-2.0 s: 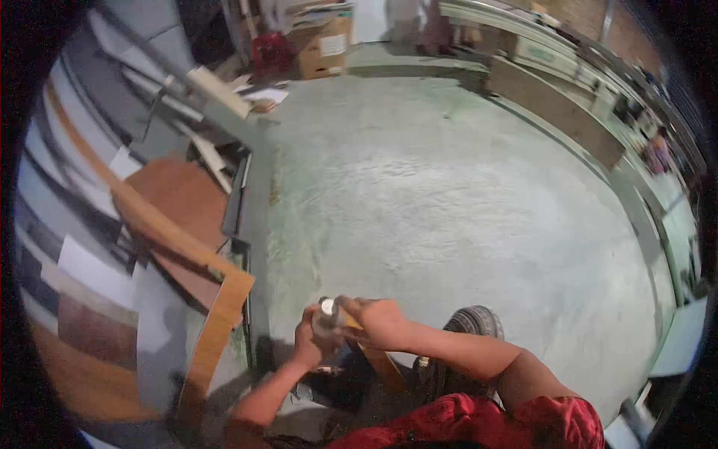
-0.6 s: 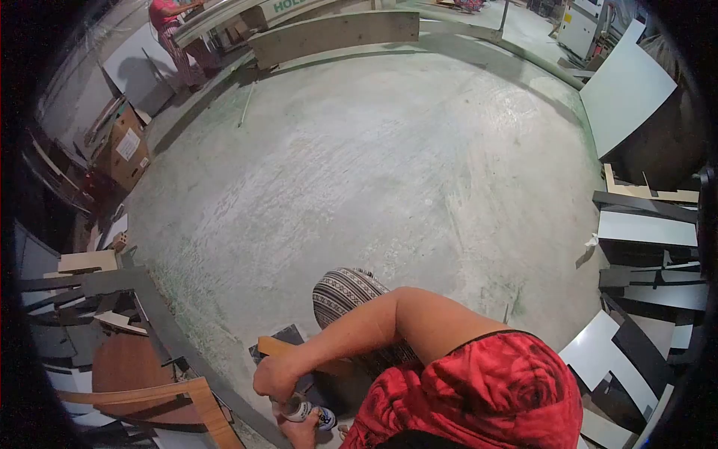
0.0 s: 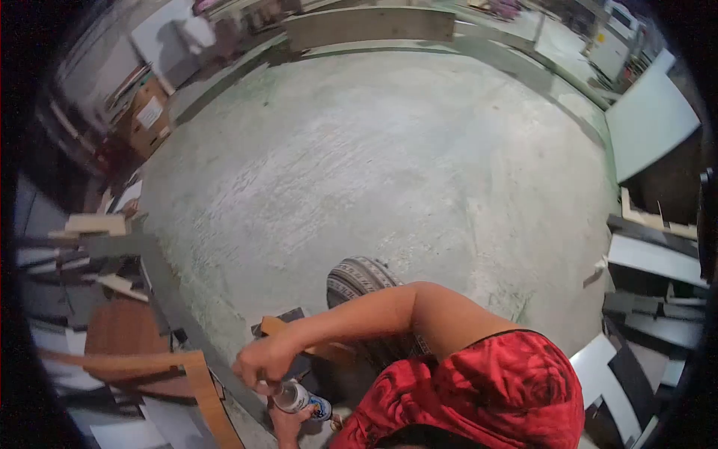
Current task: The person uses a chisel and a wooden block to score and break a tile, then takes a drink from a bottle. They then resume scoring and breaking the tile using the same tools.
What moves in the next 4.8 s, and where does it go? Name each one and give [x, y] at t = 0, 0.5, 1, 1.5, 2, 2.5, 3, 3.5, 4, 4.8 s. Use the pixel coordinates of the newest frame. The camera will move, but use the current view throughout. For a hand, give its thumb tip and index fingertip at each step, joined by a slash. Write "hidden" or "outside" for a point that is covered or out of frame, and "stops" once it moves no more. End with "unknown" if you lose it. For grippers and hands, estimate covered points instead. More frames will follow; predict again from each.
clear plastic bottle with blue label: [304, 402] outside hidden hidden hidden hidden hidden hidden hidden [289, 447]
white bottle cap: hidden hidden [236, 371] hidden hidden hidden hidden hidden hidden outside
left hand: [309, 407]/[287, 388] outside unknown
right hand: [273, 391]/[269, 389] [237, 356]/[230, 352] [239, 370]/[233, 369] [239, 383]/[233, 383] [246, 393]/[241, 391] [251, 389]/[245, 388] [254, 387]/[247, 386] [254, 382]/[248, 381] [248, 382]/[243, 382] outside

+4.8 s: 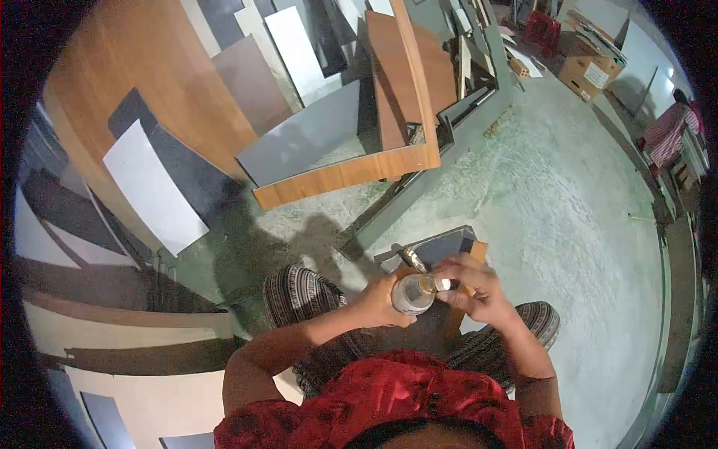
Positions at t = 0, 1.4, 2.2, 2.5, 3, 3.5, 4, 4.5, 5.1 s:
clear plastic bottle with blue label: [411, 295] [426, 295] [408, 242] [373, 165] [362, 183] stops
white bottle cap: [444, 284] [468, 278] [427, 209] [373, 139] [357, 162] [355, 168] stops
wooden block: [464, 290] [464, 290] [464, 290] [464, 290] [464, 290] [464, 290] [464, 290] [471, 280] [491, 287]
metal chisel: [416, 264] [416, 264] [416, 264] [416, 264] [416, 264] [416, 264] [416, 264] [424, 272] [436, 247]
left hand: [413, 320]/[417, 276] [419, 317]/[438, 282] [410, 260]/[415, 226] [380, 177]/[365, 152] [371, 184]/[349, 171] [361, 196]/[334, 196] [408, 253]/[398, 257] [423, 259]/[415, 268] [440, 236]/[430, 232]
right hand: [443, 297]/[441, 274] [459, 303]/[464, 279] [469, 257]/[486, 269] [477, 263]/[495, 274] [496, 284]/[508, 290] [488, 306]/[498, 296] [444, 319]/[479, 308] [441, 319]/[475, 303] [480, 302]/[471, 302]

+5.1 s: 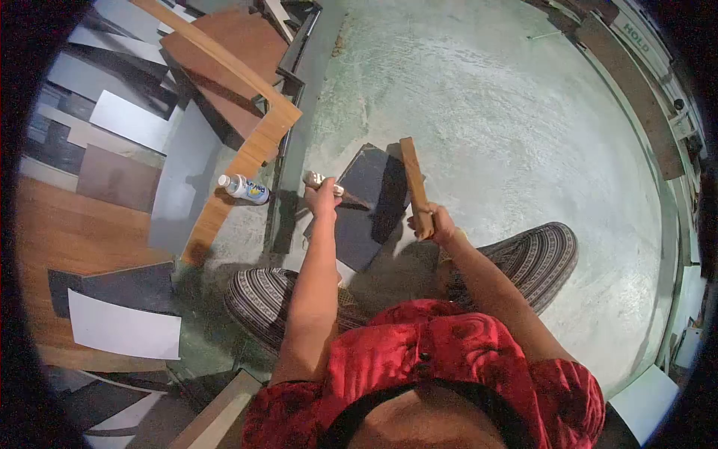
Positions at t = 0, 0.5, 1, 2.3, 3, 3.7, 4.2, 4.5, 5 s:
wooden block: [416, 189] [428, 134] [393, 177] [400, 173] [392, 194] [392, 189] [392, 189] [401, 175] [395, 187]
metal chisel: [335, 191] [352, 189] [360, 190] [364, 185] [368, 202] [362, 196] [361, 196] [370, 185] [368, 195]
left hand: [334, 178]/[324, 180] [360, 178]/[350, 177] [364, 177]/[362, 170] [370, 181]/[365, 175] [369, 179]/[367, 167] [349, 171]/[353, 166] [353, 170]/[354, 163] [373, 180]/[372, 168] [359, 170]/[365, 163]
right hand: [418, 209]/[412, 214] [445, 217]/[457, 175] [440, 254]/[447, 206] [439, 246]/[450, 199] [438, 252]/[443, 208] [431, 247]/[442, 203] [433, 250]/[443, 209] [435, 246]/[451, 203] [433, 250]/[447, 217]

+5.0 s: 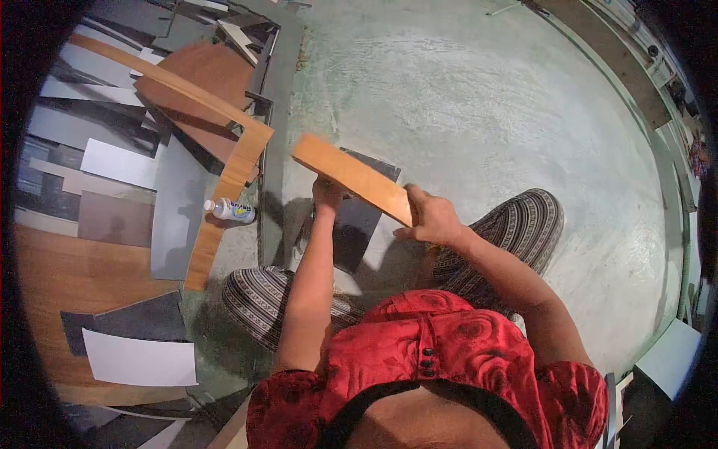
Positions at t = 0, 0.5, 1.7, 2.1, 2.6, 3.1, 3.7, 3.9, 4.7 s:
wooden block: [355, 178] [352, 156] [340, 177] [336, 183] [350, 152] [341, 177] [349, 184] [349, 166] [357, 181]
left hand: [330, 172]/[334, 165] [331, 184]/[327, 180] [322, 182]/[321, 178] [323, 181]/[321, 176] [340, 180]/[333, 178] [340, 182]/[332, 173] [340, 178]/[333, 172] [342, 175]/[337, 168] [346, 175]/[341, 171]
right hand: [403, 232]/[412, 198] [399, 221]/[407, 189] [394, 222]/[395, 189] [391, 223]/[390, 189] [396, 213]/[400, 174] [395, 224]/[399, 189] [400, 228]/[403, 193] [398, 225]/[406, 188] [406, 230]/[413, 201]

